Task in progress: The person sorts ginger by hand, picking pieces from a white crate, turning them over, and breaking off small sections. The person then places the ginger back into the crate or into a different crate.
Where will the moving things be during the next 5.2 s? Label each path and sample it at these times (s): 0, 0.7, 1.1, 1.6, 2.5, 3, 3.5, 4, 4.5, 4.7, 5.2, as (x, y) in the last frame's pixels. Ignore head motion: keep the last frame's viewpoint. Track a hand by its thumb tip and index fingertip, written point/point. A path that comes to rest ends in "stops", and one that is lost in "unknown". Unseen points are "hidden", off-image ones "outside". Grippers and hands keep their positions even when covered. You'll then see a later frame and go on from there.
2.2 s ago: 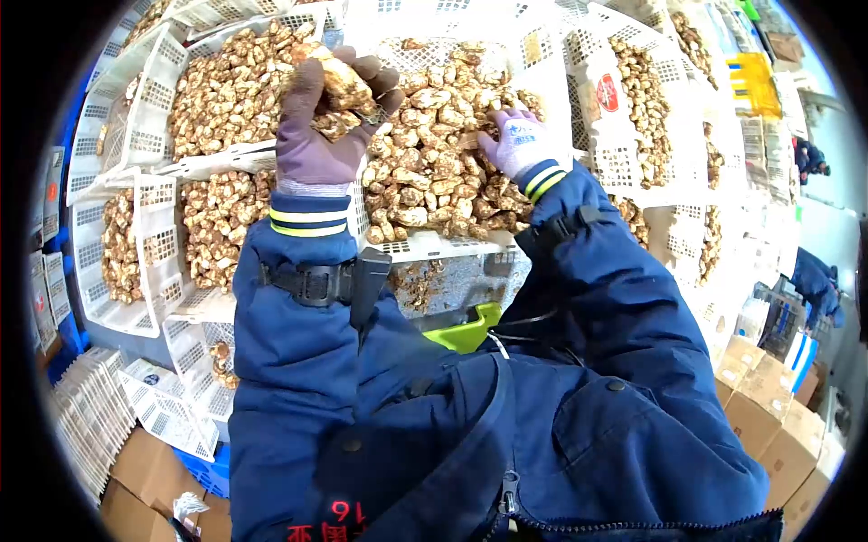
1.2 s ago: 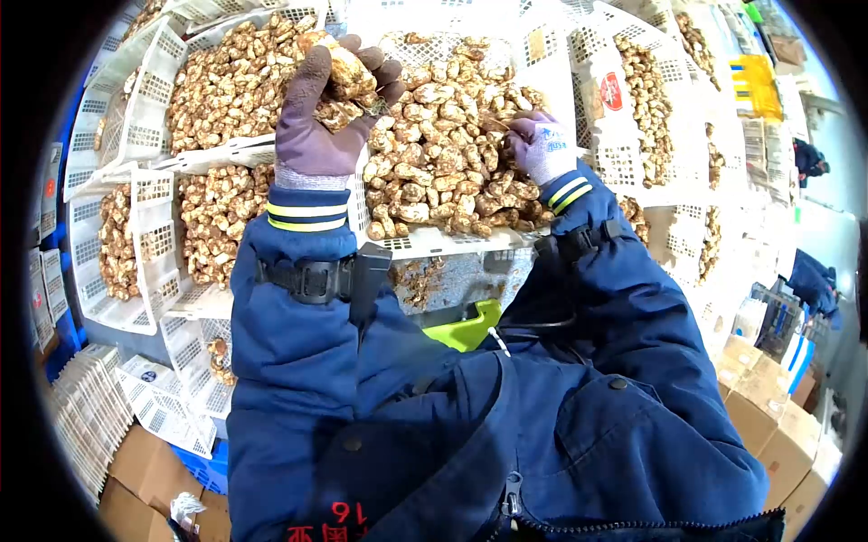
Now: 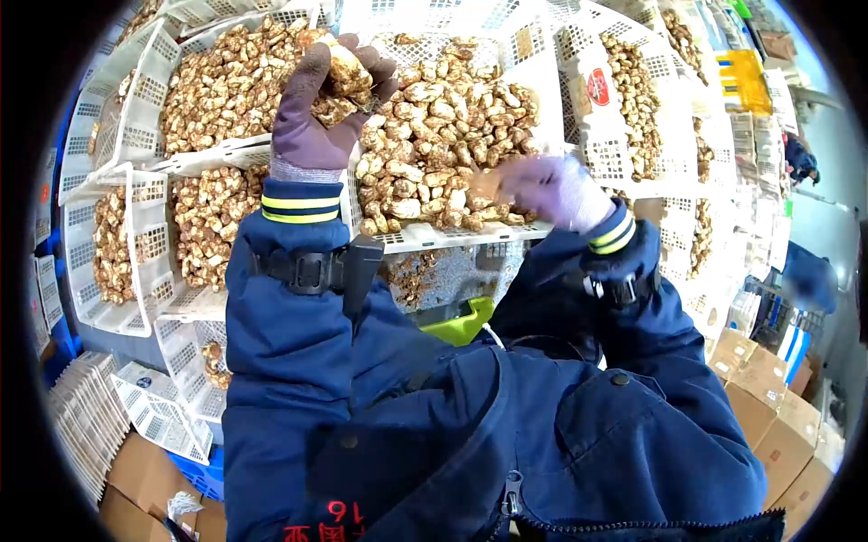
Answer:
bunch of large ginger pieces: (340, 77) (348, 79) (351, 73) (336, 76) (352, 78) (373, 90) hidden hidden hidden hidden hidden
pale broken ginger piece: hidden hidden hidden hidden (452, 134) (486, 179) (479, 163) (469, 146) (478, 129) stops
left hand: (304, 58)/(347, 43) (314, 59)/(355, 47) (318, 57)/(362, 45) (307, 59)/(349, 47) (328, 63)/(364, 51) (367, 75)/(380, 62) unknown
right hand: (515, 184)/(504, 170) (471, 132)/(445, 108) (444, 199)/(418, 175) (470, 131)/(454, 113) (470, 127)/(442, 112) (500, 178)/(481, 160) (487, 173)/(469, 150) (501, 157)/(476, 144) (507, 119)/(483, 104) (505, 120)/(484, 106) (506, 127)/(484, 107)

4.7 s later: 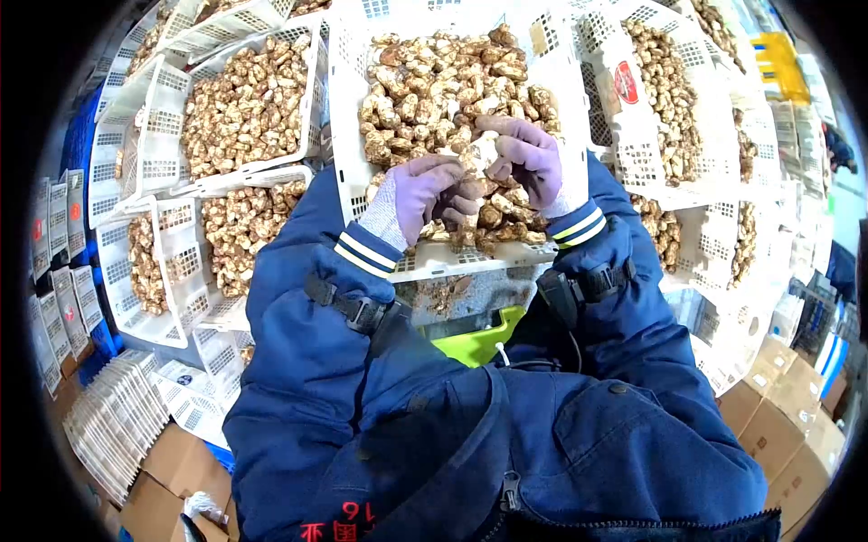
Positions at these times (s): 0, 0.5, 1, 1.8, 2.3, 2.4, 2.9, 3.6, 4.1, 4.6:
pale broken ginger piece: (477, 156) (480, 155) (476, 157) (168, 137) hidden hidden hidden hidden hidden hidden
bunch of small ginger pieces: hidden hidden hidden hidden hidden hidden hidden (289, 122) (312, 150) (336, 151)
left hand: (452, 165)/(464, 173) (459, 158)/(472, 166) (444, 176)/(462, 149) (162, 163)/(178, 127) (290, 103)/(314, 87) (283, 105)/(310, 84) (301, 100)/(331, 84) (252, 109)/(282, 90) (313, 125)/(311, 89) (347, 132)/(340, 92)
right hand: (503, 143)/(482, 125) (505, 150)/(481, 127) (500, 146)/(479, 131) (496, 151)/(478, 132) (507, 165)/(490, 151) (498, 168)/(479, 151) (453, 187)/(448, 173) (388, 197)/(367, 182) (497, 133)/(487, 105) (493, 152)/(489, 142)

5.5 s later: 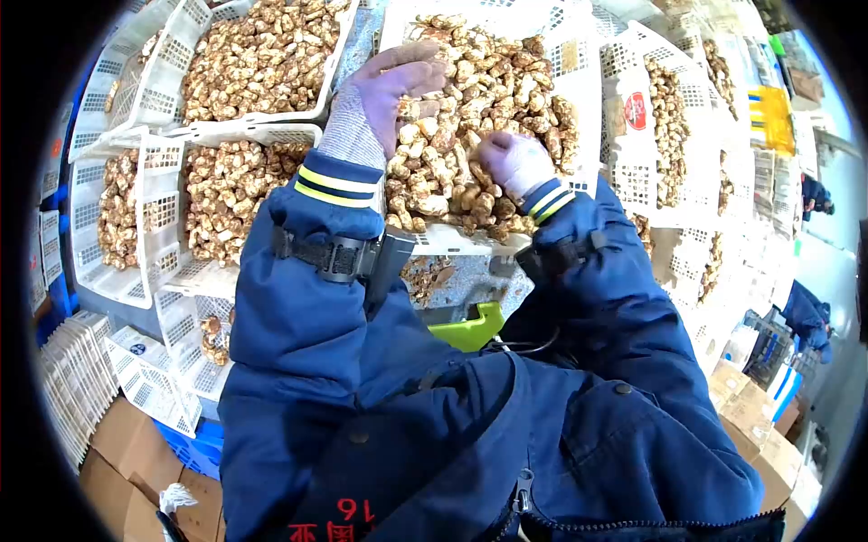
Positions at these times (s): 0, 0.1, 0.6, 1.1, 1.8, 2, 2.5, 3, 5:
bunch of small ginger pieces: (416, 107) (419, 106) (378, 79) (431, 117) (411, 92) (413, 97) (450, 107) (423, 99) (312, 79)
left hand: (433, 103)/(436, 54) (436, 97)/(439, 52) (379, 30)/(402, 15) (448, 99)/(458, 72) (422, 71)/(433, 45) (419, 59)/(438, 41) (448, 54)/(492, 55) (452, 103)/(471, 56) (498, 160)/(509, 145)
right hand: (478, 151)/(486, 151) (501, 100)/(502, 105) (481, 160)/(488, 154) (498, 135)/(507, 132) (451, 155)/(464, 155) (448, 161)/(461, 155) (496, 109)/(471, 78) (515, 91)/(523, 74) (388, 90)/(370, 63)

